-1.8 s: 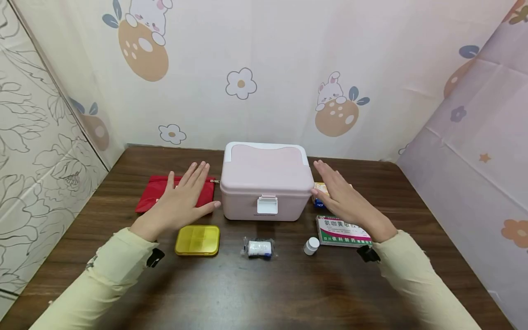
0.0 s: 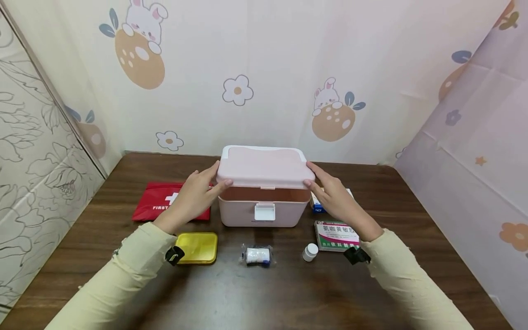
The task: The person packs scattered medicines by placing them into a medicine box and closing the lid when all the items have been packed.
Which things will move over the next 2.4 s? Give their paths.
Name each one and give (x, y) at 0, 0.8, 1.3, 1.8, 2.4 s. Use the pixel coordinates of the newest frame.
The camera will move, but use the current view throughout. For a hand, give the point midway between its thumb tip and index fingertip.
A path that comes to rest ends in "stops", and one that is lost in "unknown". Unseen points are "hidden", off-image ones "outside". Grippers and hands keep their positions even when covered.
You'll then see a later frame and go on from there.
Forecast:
pink medicine box lid: (266, 167) (265, 158) (267, 150) (268, 140) (267, 132)
left hand: (232, 172) (234, 157) (234, 153) (236, 135) (230, 130)
right hand: (315, 171) (317, 157) (317, 147) (319, 137) (319, 120)

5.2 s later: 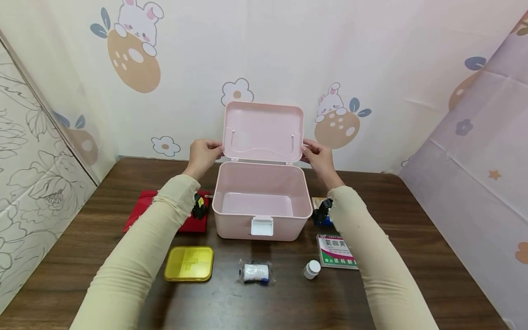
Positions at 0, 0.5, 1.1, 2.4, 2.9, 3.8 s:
pink medicine box lid: (263, 132) (262, 137) (261, 144) (259, 150) stops
red first aid pouch: (143, 208) (143, 208) (143, 208) (143, 208) (143, 208) (167, 214)
left hand: (231, 146) (231, 148) (230, 152) (229, 157) (202, 165) (144, 211)
right hand: (310, 143) (308, 146) (307, 151) (306, 159) (310, 161) (312, 179)

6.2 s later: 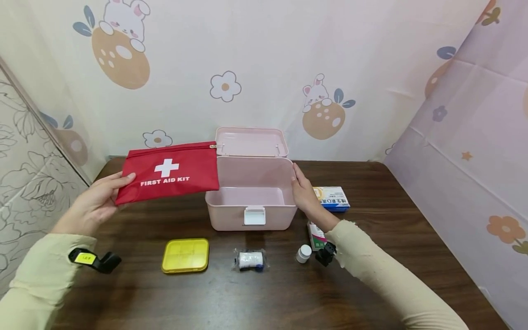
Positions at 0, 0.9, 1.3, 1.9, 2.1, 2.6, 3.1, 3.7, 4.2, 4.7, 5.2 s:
red first aid pouch: (168, 171) (224, 170) (241, 171) (254, 174) (253, 176) (250, 180) (251, 185) (252, 188) (250, 190) (250, 194) (249, 197)
left hand: (139, 171) (200, 160) (218, 160) (234, 163) (234, 165) (233, 172) (238, 178) (241, 185) (241, 185) (240, 180) (239, 174)

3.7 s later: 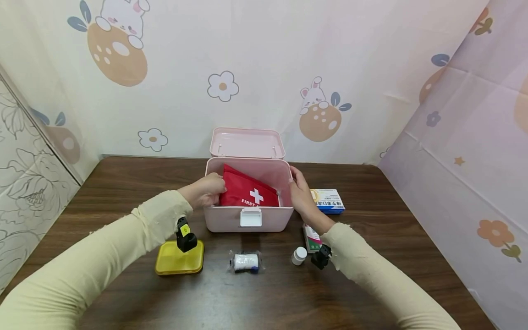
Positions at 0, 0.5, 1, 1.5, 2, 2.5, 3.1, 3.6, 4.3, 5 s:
yellow pill case: (180, 258) (180, 258) (180, 258) (180, 258) (180, 258) (180, 258) (182, 258) (183, 257) (190, 258) (207, 211)
left hand: (239, 187) (238, 187) (237, 182) (236, 175) (214, 178) (195, 218) (196, 260) (195, 261) (201, 255) (219, 207)

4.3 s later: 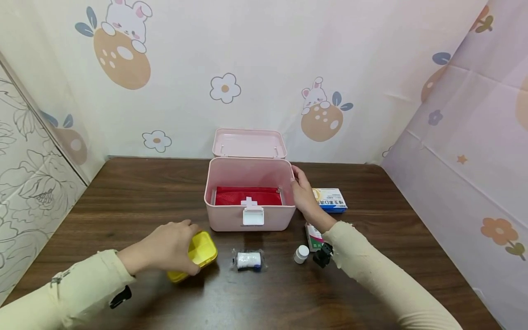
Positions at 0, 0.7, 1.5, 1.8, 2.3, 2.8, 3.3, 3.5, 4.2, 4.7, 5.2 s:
yellow pill case: (194, 256) (210, 209) (228, 162) (232, 165) (237, 171) (234, 184) (229, 189) (228, 191) (230, 196) stops
left hand: (205, 253) (222, 205) (248, 157) (251, 159) (255, 162) (250, 167) (249, 177) (249, 178) (245, 189) (244, 192) (242, 194)

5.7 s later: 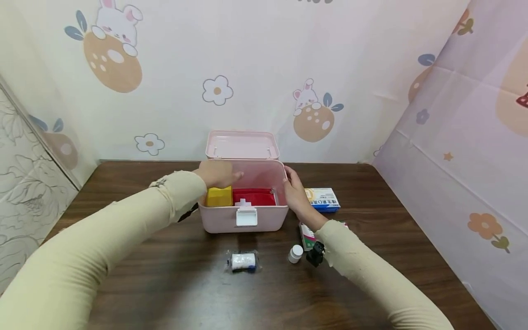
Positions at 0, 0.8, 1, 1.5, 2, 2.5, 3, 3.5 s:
wrapped white bandage roll: (243, 261) (243, 261) (244, 260) (247, 261) (250, 263) (239, 207) (229, 191) (225, 198)
left hand: (241, 180) (250, 249) (252, 259) (253, 260) (254, 261) (245, 209) (232, 191) (229, 198)

